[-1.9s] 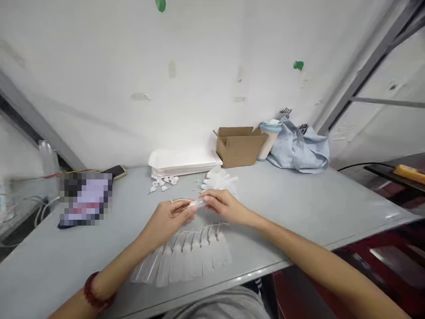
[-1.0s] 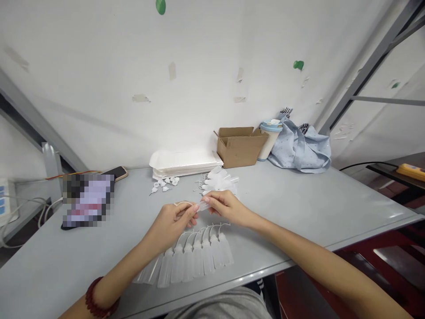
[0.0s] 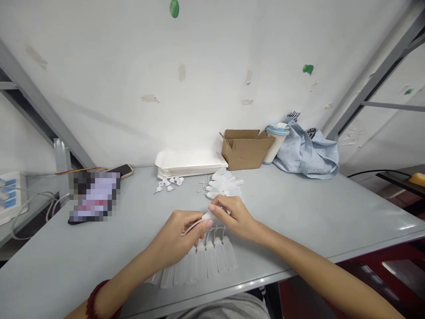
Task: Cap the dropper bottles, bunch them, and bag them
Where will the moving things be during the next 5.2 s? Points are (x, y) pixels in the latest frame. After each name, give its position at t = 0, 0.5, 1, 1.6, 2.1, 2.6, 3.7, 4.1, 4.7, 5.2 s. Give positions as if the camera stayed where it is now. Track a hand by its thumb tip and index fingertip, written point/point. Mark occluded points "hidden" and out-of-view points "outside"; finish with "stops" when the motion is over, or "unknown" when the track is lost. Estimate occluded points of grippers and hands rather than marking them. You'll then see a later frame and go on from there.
translucent dropper bottle: (209, 215) (215, 231) (234, 206) (234, 206) (234, 206) (234, 206) hidden hidden hidden hidden
translucent dropper bottle: (230, 253) (230, 253) (230, 253) (230, 253) (229, 253) (235, 243) (204, 212) (202, 209) stops
white nozzle cap: (203, 219) (209, 237) (226, 205) (226, 205) (226, 205) (226, 205) hidden hidden hidden hidden
white nozzle cap: hidden hidden hidden hidden hidden (171, 198) (195, 205) (194, 206) (195, 208) (196, 210)
left hand: (211, 220)/(198, 241) (212, 237)/(203, 251) (175, 192)/(181, 191) (172, 196)/(178, 199) (173, 197)/(179, 199) (173, 197)/(174, 195) (197, 209)/(196, 202) (196, 208)/(196, 206) (197, 212)/(199, 212) (199, 206)/(200, 224)
right hand: (210, 206)/(218, 217) (208, 216)/(224, 224) (224, 163)/(227, 175) (229, 174)/(222, 166) (234, 249)/(255, 248) (231, 246)/(253, 244) (205, 220)/(206, 220) (207, 216)/(199, 209) (208, 209)/(203, 207) (210, 209)/(202, 204)

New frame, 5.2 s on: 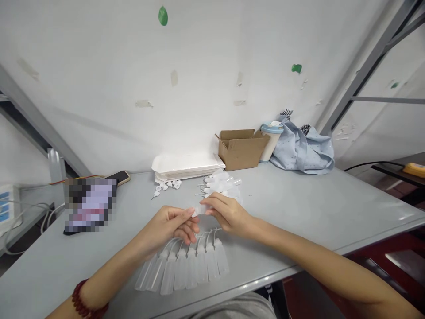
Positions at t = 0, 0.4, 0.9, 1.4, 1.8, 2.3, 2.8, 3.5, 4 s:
translucent dropper bottle: (201, 209) (200, 213) (200, 210) (211, 193) (212, 185) (210, 186) (209, 188) (207, 191) (201, 201)
white nozzle cap: (194, 212) (193, 215) (200, 232) (239, 236) (249, 265) (249, 267) (241, 245) (212, 222) (191, 205)
left hand: (197, 207)/(199, 226) (196, 219)/(197, 219) (195, 210)/(195, 226) (202, 225)/(207, 225) (248, 269)/(250, 259) (238, 267)/(258, 263) (240, 250)/(248, 251) (216, 215)/(211, 217) (196, 205)/(197, 200)
right hand: (209, 210)/(200, 206) (207, 213)/(201, 210) (209, 210)/(201, 205) (213, 195)/(208, 190) (216, 185)/(212, 185) (215, 185)/(211, 185) (214, 187)/(210, 189) (212, 190)/(207, 190) (207, 201)/(203, 204)

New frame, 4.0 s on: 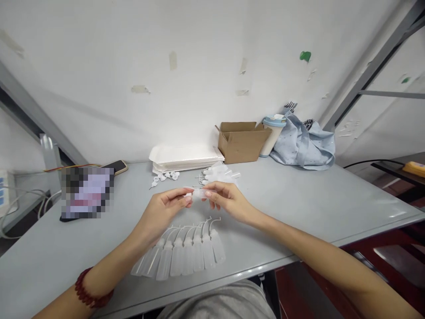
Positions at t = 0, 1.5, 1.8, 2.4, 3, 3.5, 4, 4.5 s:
translucent dropper bottle: (199, 193) (199, 202) (202, 203) (201, 202) (201, 204) (203, 205) (203, 208) (209, 188)
white nozzle cap: (189, 197) (192, 201) (194, 202) (194, 203) (195, 205) (197, 206) (197, 213) (201, 188)
left hand: (193, 196)/(194, 191) (194, 195)/(193, 193) (198, 205)/(193, 192) (198, 205)/(196, 220) (200, 207)/(198, 221) (198, 207)/(202, 213) (201, 218)/(191, 229) (177, 191)/(179, 185)
right hand: (205, 193)/(200, 195) (204, 210)/(199, 201) (205, 195)/(213, 211) (207, 201)/(200, 201) (207, 202)/(202, 201) (208, 202)/(202, 203) (204, 194)/(211, 211) (211, 185)/(209, 187)

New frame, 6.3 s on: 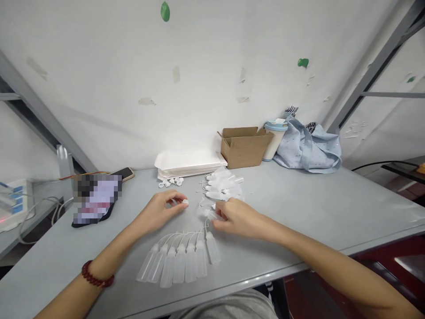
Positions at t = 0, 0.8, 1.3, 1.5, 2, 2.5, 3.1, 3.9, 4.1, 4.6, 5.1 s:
translucent dropper bottle: (211, 214) (201, 213) (203, 213) (205, 213) (209, 214) (206, 208) (208, 212) (205, 208) (206, 211) stops
white nozzle cap: (185, 202) (193, 211) (196, 214) (198, 216) (200, 216) (197, 208) (196, 209) (196, 209) (198, 211) stops
left hand: (188, 203)/(187, 203) (198, 214)/(198, 213) (199, 213)/(192, 226) (201, 214)/(194, 228) (206, 220)/(202, 220) (199, 205)/(200, 216) (199, 211)/(204, 209) (198, 206)/(197, 224) (199, 210)/(198, 224) (199, 212)/(202, 216) (199, 208)/(196, 231)
right hand: (214, 221)/(223, 224) (207, 210)/(208, 222) (208, 212)/(202, 204) (209, 209)/(203, 202) (211, 198)/(208, 198) (209, 213)/(203, 204) (207, 220)/(206, 213) (208, 214)/(208, 204) (208, 220)/(206, 210) (205, 212)/(203, 215) (206, 216)/(206, 217)

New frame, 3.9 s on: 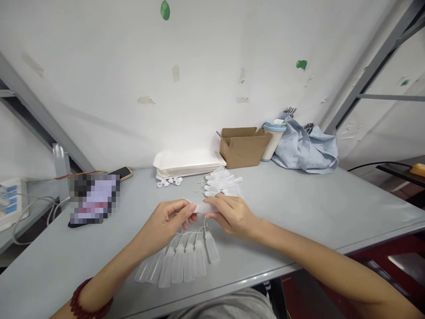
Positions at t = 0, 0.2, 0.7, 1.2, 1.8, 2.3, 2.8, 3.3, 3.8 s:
translucent dropper bottle: (204, 207) (205, 210) (207, 210) (205, 210) (203, 212) (206, 215) (205, 216) (205, 217) (206, 198)
white nozzle cap: (195, 208) (196, 210) (198, 210) (197, 211) (195, 212) (198, 215) (198, 216) (199, 216) (200, 196)
left hand: (197, 205)/(196, 224) (197, 210)/(197, 223) (198, 212)/(201, 216) (198, 208)/(195, 230) (198, 213)/(197, 227) (198, 213)/(191, 236) (198, 218)/(199, 230) (198, 212)/(198, 224) (174, 188)/(176, 191)
right hand: (207, 214)/(207, 204) (207, 219)/(205, 209) (204, 212)/(202, 215) (205, 215)/(204, 216) (204, 211)/(210, 223) (204, 225)/(206, 214) (204, 218)/(222, 227) (201, 225)/(208, 224) (212, 205)/(207, 197)

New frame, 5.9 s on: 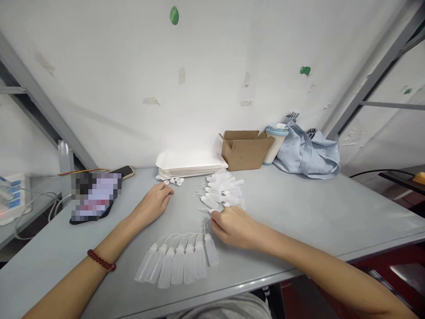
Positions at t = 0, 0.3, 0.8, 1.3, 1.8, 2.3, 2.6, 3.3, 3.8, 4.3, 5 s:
translucent dropper bottle: (211, 251) (211, 251) (211, 251) (211, 251) (211, 251) (212, 242) (208, 215) (203, 213) (202, 214) (202, 213) (203, 208)
white nozzle cap: hidden (173, 201) (172, 202) (172, 203) (172, 203) (186, 200) (191, 201) (201, 209) (199, 209) (199, 211) (195, 206)
left hand: (170, 194)/(175, 195) (175, 201)/(179, 200) (174, 203)/(176, 204) (174, 203)/(176, 204) (174, 204)/(175, 204) (189, 201)/(191, 198) (192, 201)/(194, 199) (201, 209)/(199, 210) (200, 209)/(202, 205) (199, 211)/(199, 215) (193, 209)/(195, 205)
right hand: (215, 222)/(219, 227) (204, 244)/(221, 249) (217, 215)/(218, 216) (221, 215)/(224, 217) (209, 234)/(220, 239) (208, 241)/(218, 244) (207, 221)/(210, 218) (203, 219)/(206, 222) (203, 218)/(202, 219) (201, 218)/(198, 216) (205, 210)/(202, 220)

